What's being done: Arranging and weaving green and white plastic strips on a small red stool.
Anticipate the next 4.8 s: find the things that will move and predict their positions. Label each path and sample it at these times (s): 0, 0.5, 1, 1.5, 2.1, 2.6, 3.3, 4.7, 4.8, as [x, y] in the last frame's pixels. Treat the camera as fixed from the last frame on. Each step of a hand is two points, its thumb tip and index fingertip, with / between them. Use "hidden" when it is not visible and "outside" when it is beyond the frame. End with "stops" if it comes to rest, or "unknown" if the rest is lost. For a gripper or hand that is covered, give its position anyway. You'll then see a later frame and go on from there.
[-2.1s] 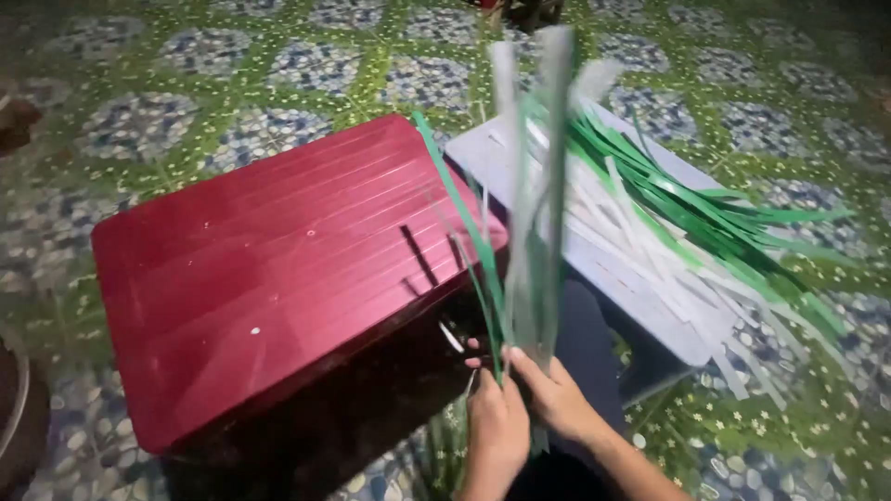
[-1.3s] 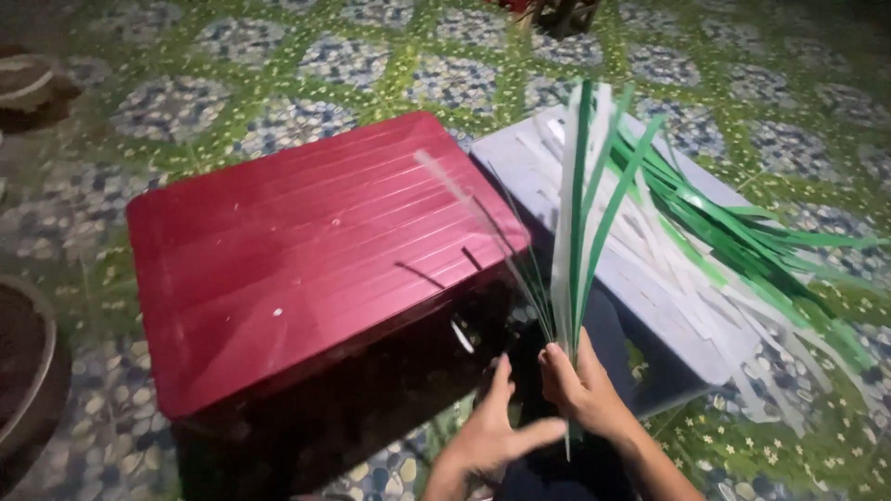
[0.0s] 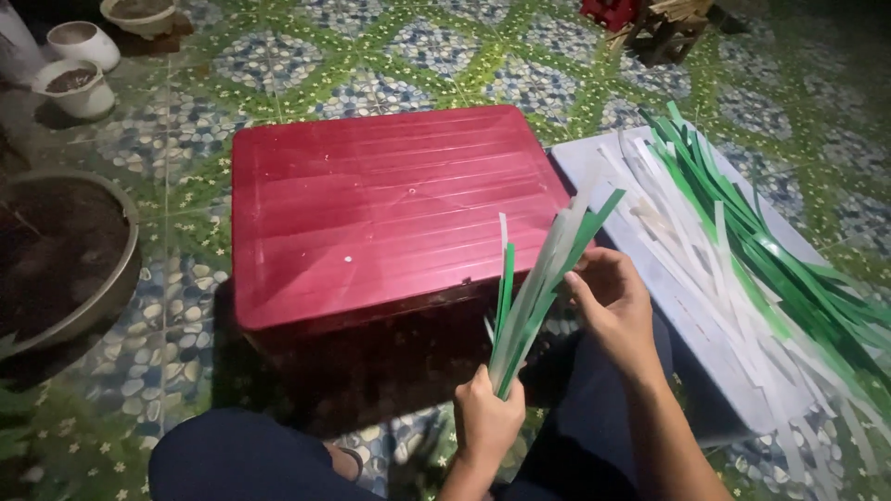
bundle of green and white plastic strips: [521, 320] [531, 326] [539, 326] [547, 329] [545, 331] [545, 331] [562, 347] [586, 370] [588, 369]
small bunch of white plastic strips: hidden hidden hidden hidden hidden [584, 276] [616, 297] hidden [873, 241]
white plastic strip: hidden hidden hidden hidden hidden hidden hidden [571, 436] [585, 451]
left hand: [508, 380]/[508, 384] [509, 389]/[497, 398] [514, 393]/[495, 383] [513, 398]/[492, 372] [510, 403]/[493, 372] [514, 402]/[491, 371] [523, 413]/[517, 363] [511, 417]/[525, 378] [512, 421]/[524, 413]
right hand: [570, 276]/[579, 262] [580, 264]/[586, 262] [571, 259]/[581, 264] [586, 262]/[597, 251] [597, 253]/[595, 245] [609, 240]/[580, 236] [665, 203]/[638, 238] unknown

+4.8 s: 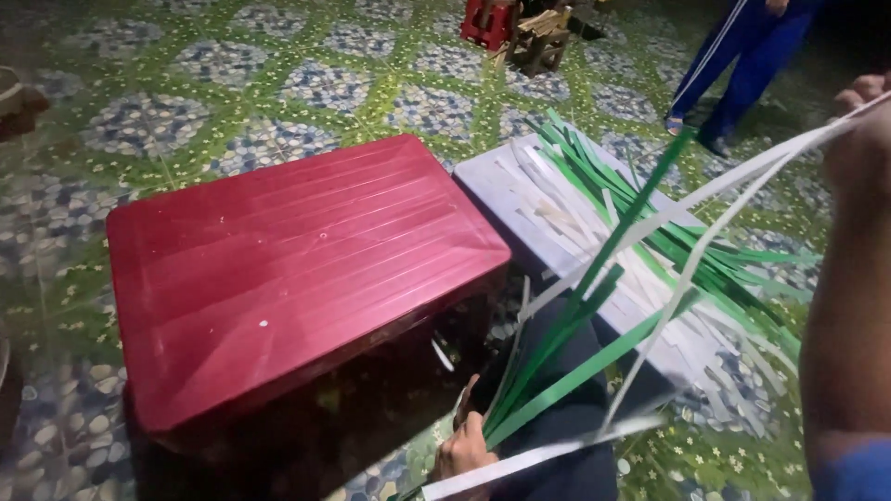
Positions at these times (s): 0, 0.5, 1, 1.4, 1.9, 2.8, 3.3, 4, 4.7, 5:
bundle of green and white plastic strips: [529, 373] [520, 390] [505, 382] [502, 381] [502, 379] [481, 368] [477, 360] [498, 367] [453, 354] [429, 357]
small bunch of white plastic strips: [717, 209] [722, 203] [600, 260] [565, 254] stops
white plastic strip: [543, 454] [555, 470] [556, 474] [555, 474] [556, 472] [582, 350] [644, 248] hidden hidden hidden
white plastic strip: hidden hidden hidden hidden hidden hidden hidden [489, 361] [495, 345] [614, 243]
left hand: [470, 444]/[480, 433] [475, 451]/[474, 443] [469, 456]/[462, 437] [470, 452]/[465, 441] [471, 452]/[461, 433] [465, 438]/[454, 426] [462, 432]/[453, 424] [485, 429]/[487, 446] [467, 415]/[489, 439] [448, 414]/[470, 432]
right hand: outside [878, 198]/[873, 206] [711, 273]/[708, 287] [732, 269]/[710, 297] [700, 297]/[677, 305] [615, 377]/[602, 374] [631, 266]/[645, 242] [489, 337]/[474, 323] [507, 302]/[506, 309] [643, 176]/[629, 178]

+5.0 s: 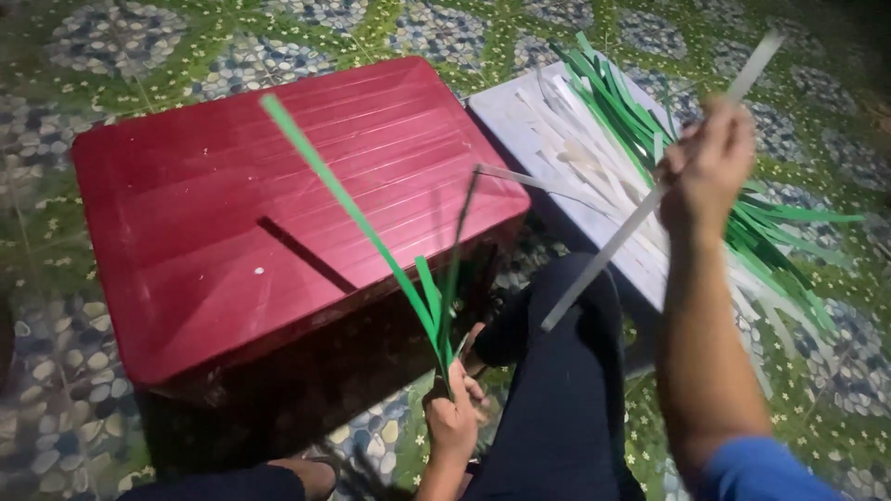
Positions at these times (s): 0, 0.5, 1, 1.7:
bundle of green and white plastic strips: [436, 309] [431, 317] [428, 315] [492, 298]
white plastic strip: [657, 192] [601, 222] hidden hidden
left hand: [455, 369]/[476, 385] [450, 373]/[463, 410] [446, 370]/[458, 411] [475, 395]/[469, 391]
right hand: [706, 110]/[688, 113] [600, 200]/[605, 201] [617, 192]/[633, 164] [456, 336]/[469, 348]

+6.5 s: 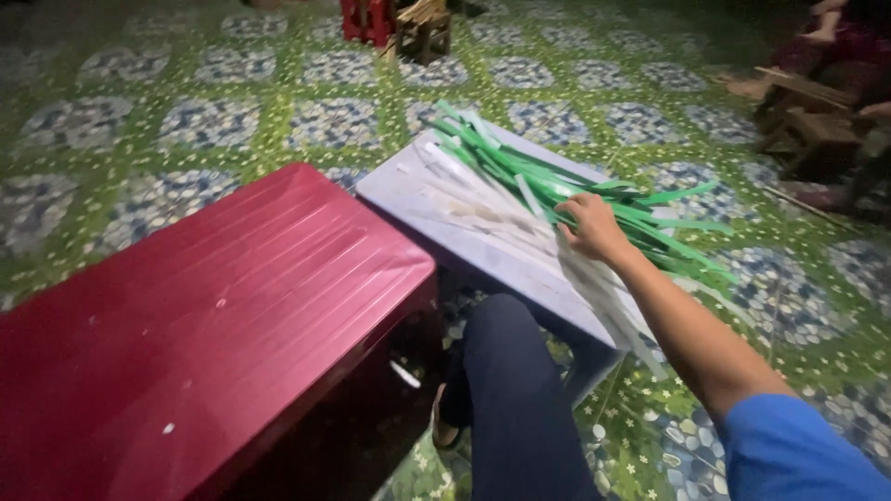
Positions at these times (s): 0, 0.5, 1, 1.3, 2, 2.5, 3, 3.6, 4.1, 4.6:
white plastic strip: hidden hidden [522, 250] [364, 253] [137, 333] [170, 321] [191, 326] [57, 401] [184, 238] [415, 270]
right hand: [559, 228]/[557, 210] [532, 228]/[532, 223] [509, 234]/[512, 235] [371, 262]/[365, 264] [169, 343]/[181, 333] [208, 394]/[222, 377] [298, 360]/[299, 356] [550, 260]/[563, 258] [475, 270]/[470, 269] [435, 282]/[424, 290]

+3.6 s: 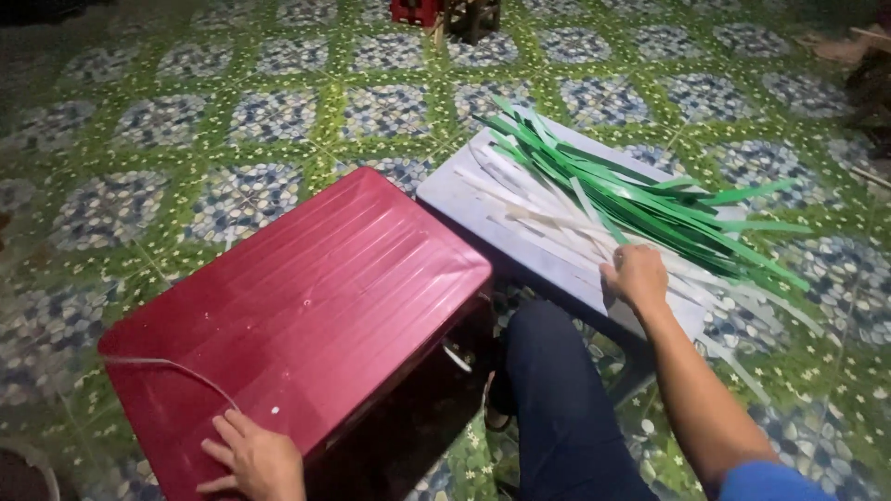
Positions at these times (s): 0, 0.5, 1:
white plastic strip: [202, 380] [293, 257] [484, 285]
left hand: [265, 437]/[232, 410] [358, 409]/[344, 382] [488, 373]/[502, 369]
right hand: [606, 265]/[620, 263] [536, 281]/[530, 278] [504, 300]/[493, 305]

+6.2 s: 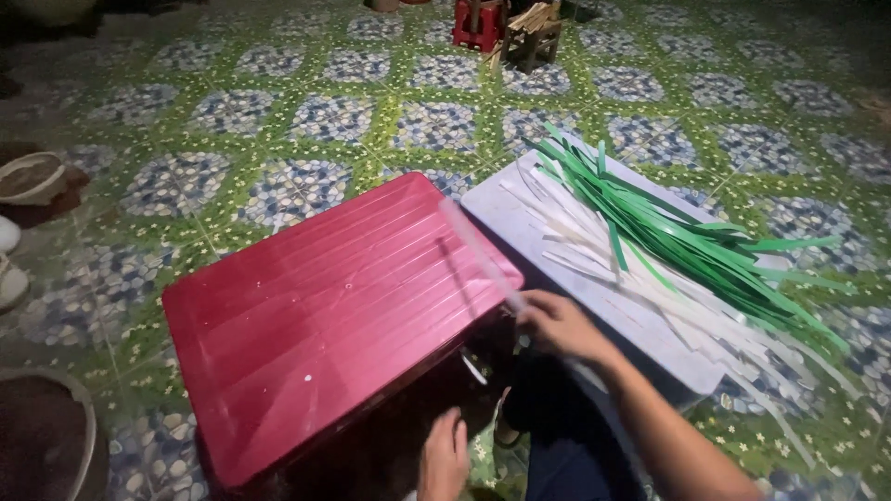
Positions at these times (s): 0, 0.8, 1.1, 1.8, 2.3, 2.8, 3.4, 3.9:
white plastic strip: [512, 296] [342, 330] [390, 340] [405, 345] [609, 248] hidden hidden hidden
left hand: [460, 428]/[458, 413] [345, 348]/[328, 321] [346, 351]/[329, 326] [340, 356]/[325, 333] stops
right hand: [522, 312]/[513, 313] [383, 350]/[376, 347] [437, 337]/[445, 334] [427, 379]/[436, 388] [612, 252]/[628, 242] [605, 271]/[614, 252] [649, 290]/[649, 289] [676, 295]/[671, 297]

